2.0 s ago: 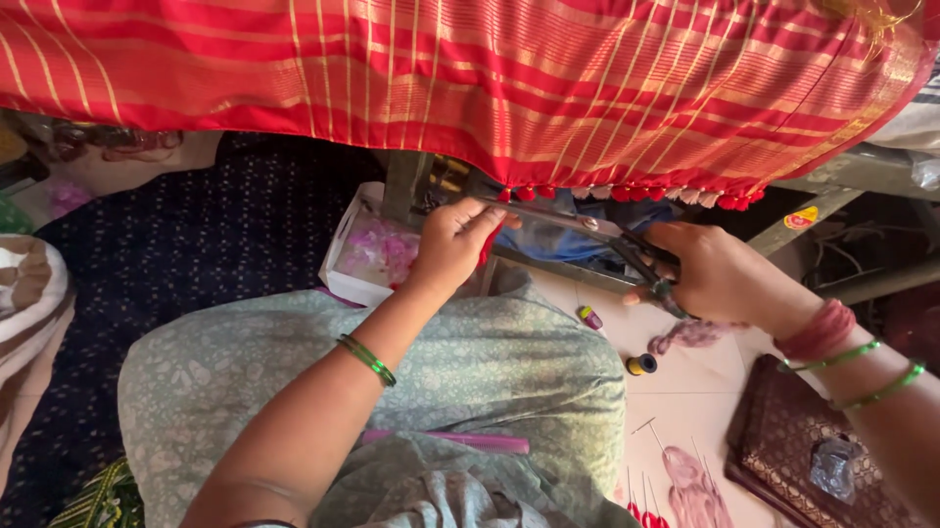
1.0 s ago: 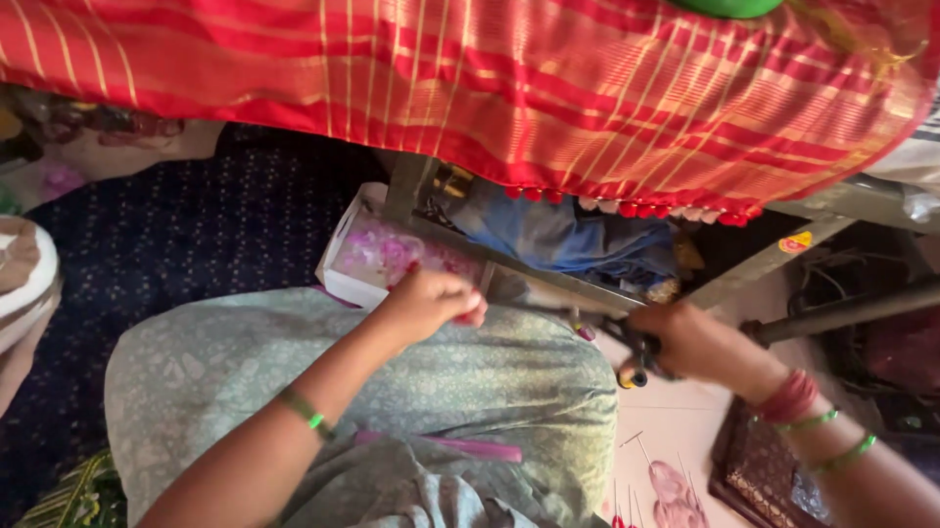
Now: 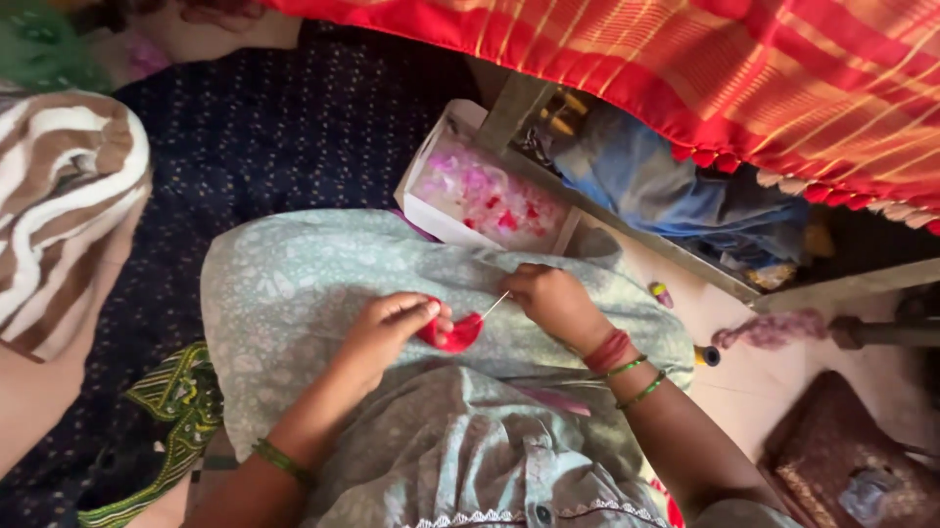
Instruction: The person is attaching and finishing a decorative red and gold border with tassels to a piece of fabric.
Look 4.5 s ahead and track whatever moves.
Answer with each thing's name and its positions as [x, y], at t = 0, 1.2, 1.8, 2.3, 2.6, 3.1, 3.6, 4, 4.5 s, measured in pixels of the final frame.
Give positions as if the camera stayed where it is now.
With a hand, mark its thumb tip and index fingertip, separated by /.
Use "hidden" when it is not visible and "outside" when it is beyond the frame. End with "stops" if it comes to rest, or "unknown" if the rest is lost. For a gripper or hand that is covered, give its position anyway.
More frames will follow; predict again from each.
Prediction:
red thread bundle on a needle: [455, 333] [484, 243] [574, 221] [694, 227] [675, 236] [853, 294] [715, 267] [621, 326] [348, 295]
left hand: [434, 312]/[447, 316] [453, 211]/[466, 217] [548, 263]/[550, 234] [535, 279]/[522, 272] [615, 305]/[631, 237] [601, 241]/[589, 227] [677, 192]/[662, 203] [572, 331]/[568, 323] [276, 300]/[263, 289]
right hand: [513, 297]/[507, 295] [523, 289]/[522, 280] [584, 240]/[588, 235] [814, 249]/[816, 243] [636, 264]/[641, 252] [932, 290]/[925, 295] [712, 291]/[718, 288] [674, 320]/[683, 319] [462, 305]/[467, 301]

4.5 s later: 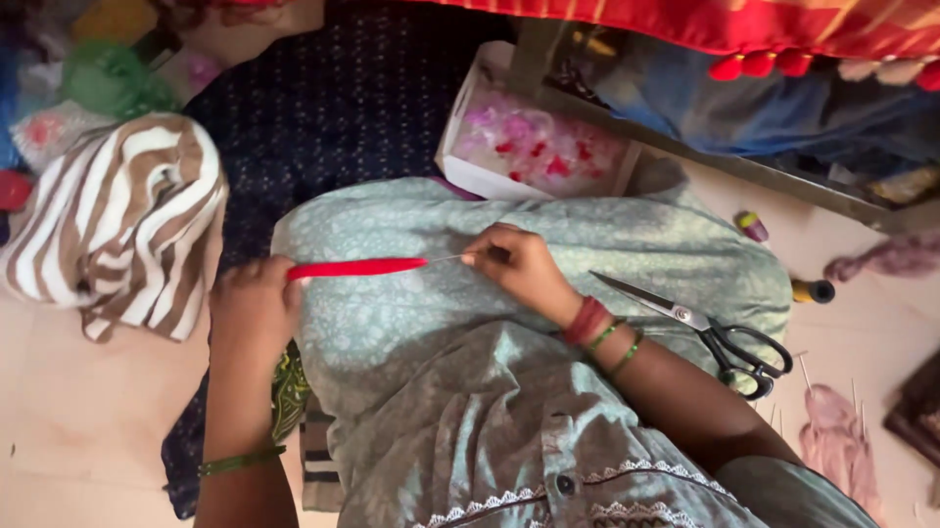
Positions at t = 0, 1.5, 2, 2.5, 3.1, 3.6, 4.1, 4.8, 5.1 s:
red thread bundle on a needle: [355, 267] [392, 244] stops
pale pink thread bundle on a needle: [830, 433] hidden hidden [935, 403] [821, 317] [537, 102] [618, 55] [728, 237] [730, 243]
pink plastic comb: [604, 315] [604, 315] [604, 315] [604, 315] [604, 315] [618, 308] [658, 333] outside [627, 252]
left hand: [302, 279]/[289, 271] [533, 252]/[534, 268] [524, 256]/[547, 271] [532, 221]/[556, 245] [646, 224]/[649, 210] [565, 19]/outside outside [667, 223]/[674, 212] [617, 243]/[630, 229]
right hand: [470, 261]/[475, 256] [854, 272]/[861, 249] [793, 347]/[789, 350] outside [662, 231]/[678, 175] [680, 314]/[682, 301] [731, 345]/[728, 332] outside [638, 272]/[631, 267]

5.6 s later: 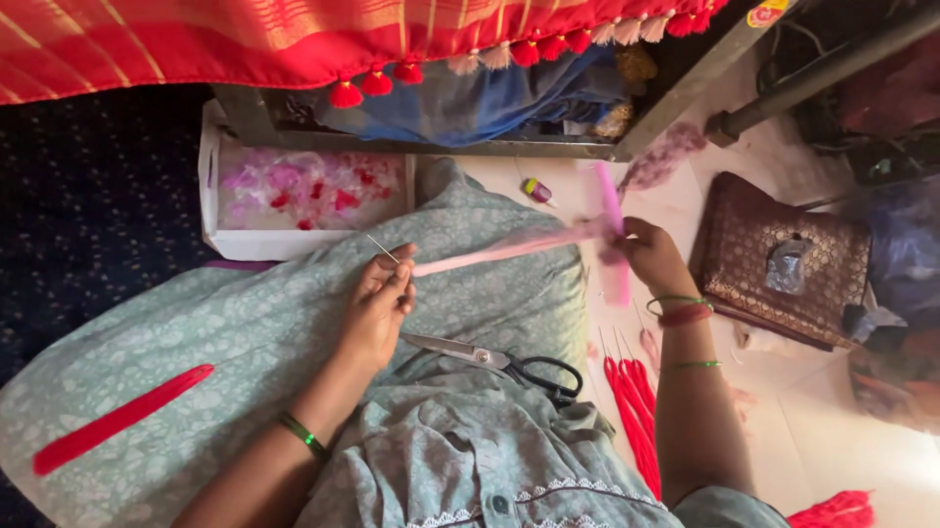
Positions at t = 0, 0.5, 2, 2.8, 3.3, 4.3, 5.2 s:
pale pink thread bundle on a needle: [507, 249] [513, 278] [512, 288] [485, 285] [485, 286] [481, 286] [134, 229]
pink plastic comb: [613, 232] [565, 231] [572, 231] [525, 251] [560, 257] [572, 253] [456, 457]
left hand: [405, 271]/[409, 257] [461, 311]/[461, 318] [444, 317]/[444, 324] [396, 302]/[396, 311] [393, 311]/[395, 319] [383, 316]/[384, 324] [328, 262]/[323, 266]
right hand: [609, 239]/[604, 232] [601, 257]/[600, 237] [604, 262]/[607, 243] [580, 281]/[579, 272] [597, 288]/[593, 277] [607, 292]/[609, 287] [511, 347]/[501, 310]

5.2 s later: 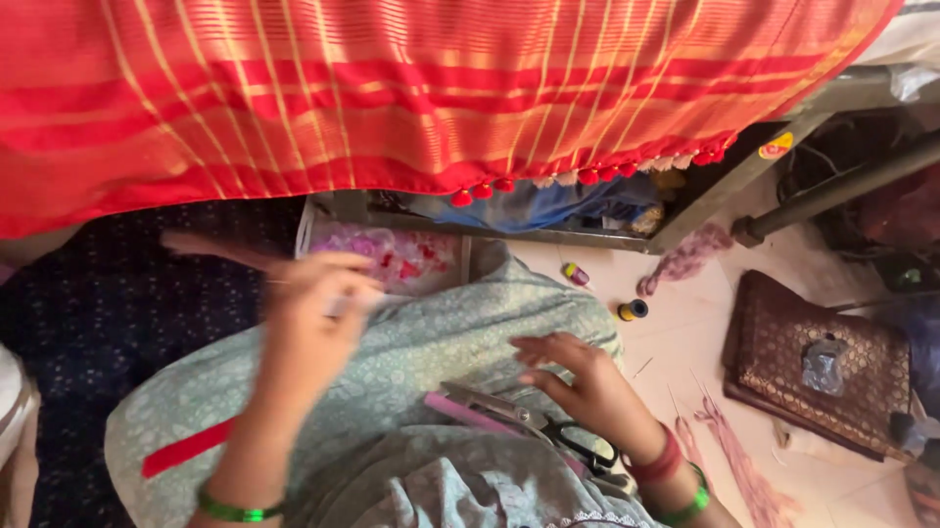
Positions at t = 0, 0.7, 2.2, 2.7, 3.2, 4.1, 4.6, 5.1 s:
pale pink thread bundle on a needle: [228, 251] [581, 289] hidden [518, 301] [528, 258] [546, 184] [722, 78] [681, 327]
left hand: [370, 290]/[366, 292] [472, 308]/[489, 301] [530, 237]/[534, 238] [529, 225]/[524, 242] [512, 208]/[531, 213] [509, 194]/[514, 230] [508, 195]/[513, 216] [503, 237]/[512, 220]
right hand: [523, 380]/[515, 346] [816, 210]/[797, 211] [553, 239]/[548, 239] [608, 232]/[616, 228] [548, 216]/[567, 221] [630, 119]/[651, 118] unknown

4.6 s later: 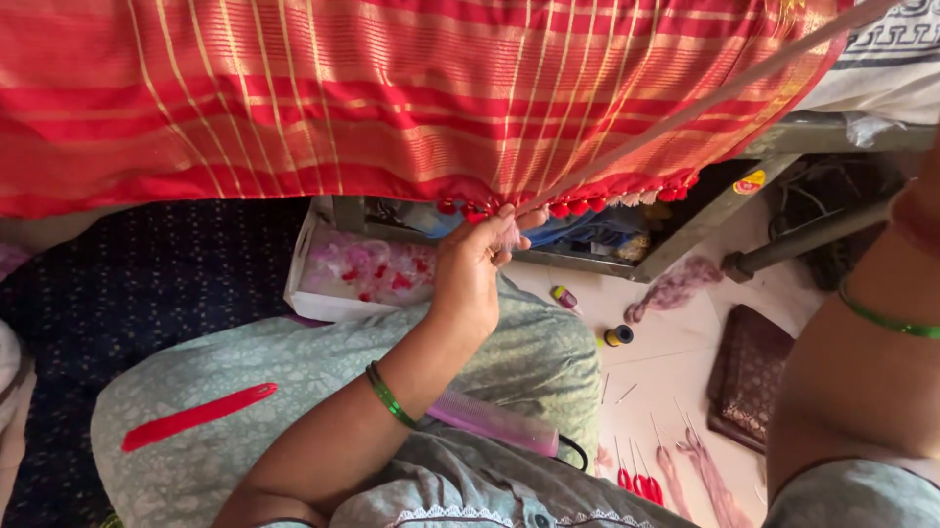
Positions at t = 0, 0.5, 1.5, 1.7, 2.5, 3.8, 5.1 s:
pale pink thread bundle on a needle: [690, 111] [670, 342] [491, 236] [491, 235] [481, 258] [478, 253] [493, 255]
pink plastic comb: [492, 421] [492, 421] [492, 421] [492, 421] [492, 421] [538, 295] [561, 292]
left hand: [504, 213]/[508, 232] [499, 251]/[507, 236] [489, 227]/[493, 239] [491, 225]/[504, 236] [500, 212]/[505, 205] [509, 204]/[500, 241] [515, 212]/[520, 226]

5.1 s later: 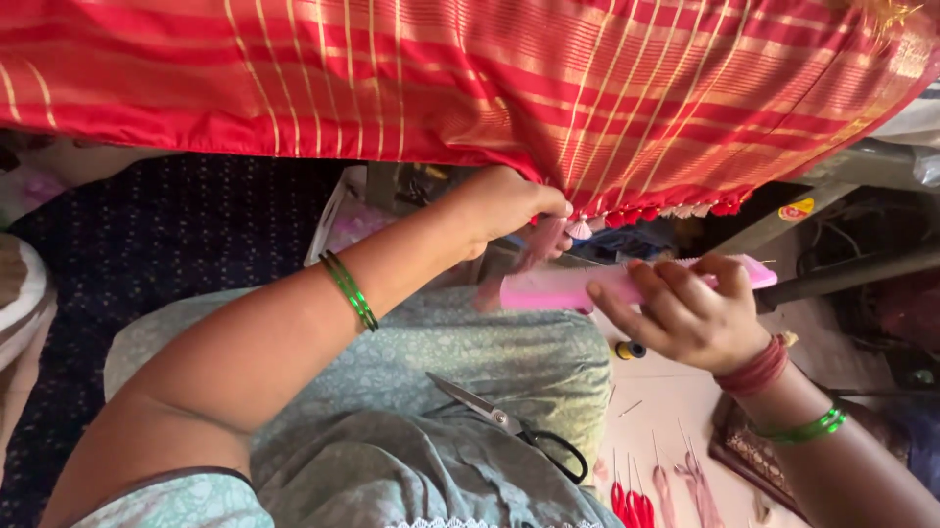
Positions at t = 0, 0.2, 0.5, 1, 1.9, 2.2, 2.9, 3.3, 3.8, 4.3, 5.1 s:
pale pink thread bundle on a needle: [538, 246] [523, 273] [524, 268] [539, 249] hidden hidden hidden hidden [558, 257] [564, 239] [574, 212]
pink plastic comb: [617, 285] [622, 254] [623, 248] [600, 301] [471, 376] stops
left hand: [566, 206]/[568, 221] [564, 207]/[562, 228] [562, 204]/[554, 232] [558, 205]/[555, 218] [576, 221]/[573, 222] [571, 223]/[563, 220] [556, 234]/[556, 229] [566, 241]/[558, 232] [569, 217]/[580, 231] [562, 214]/[565, 222] [561, 200]/[574, 213]
right hand: [639, 275]/[597, 269] [640, 261]/[614, 238] [642, 257]/[618, 237] [606, 328]/[584, 311] [576, 228]/[566, 235] [590, 214]/[574, 206] [575, 221]/[560, 219] [582, 237]/[570, 234] [665, 214]/[663, 206] [761, 144]/[749, 156] [780, 306]/[766, 300]

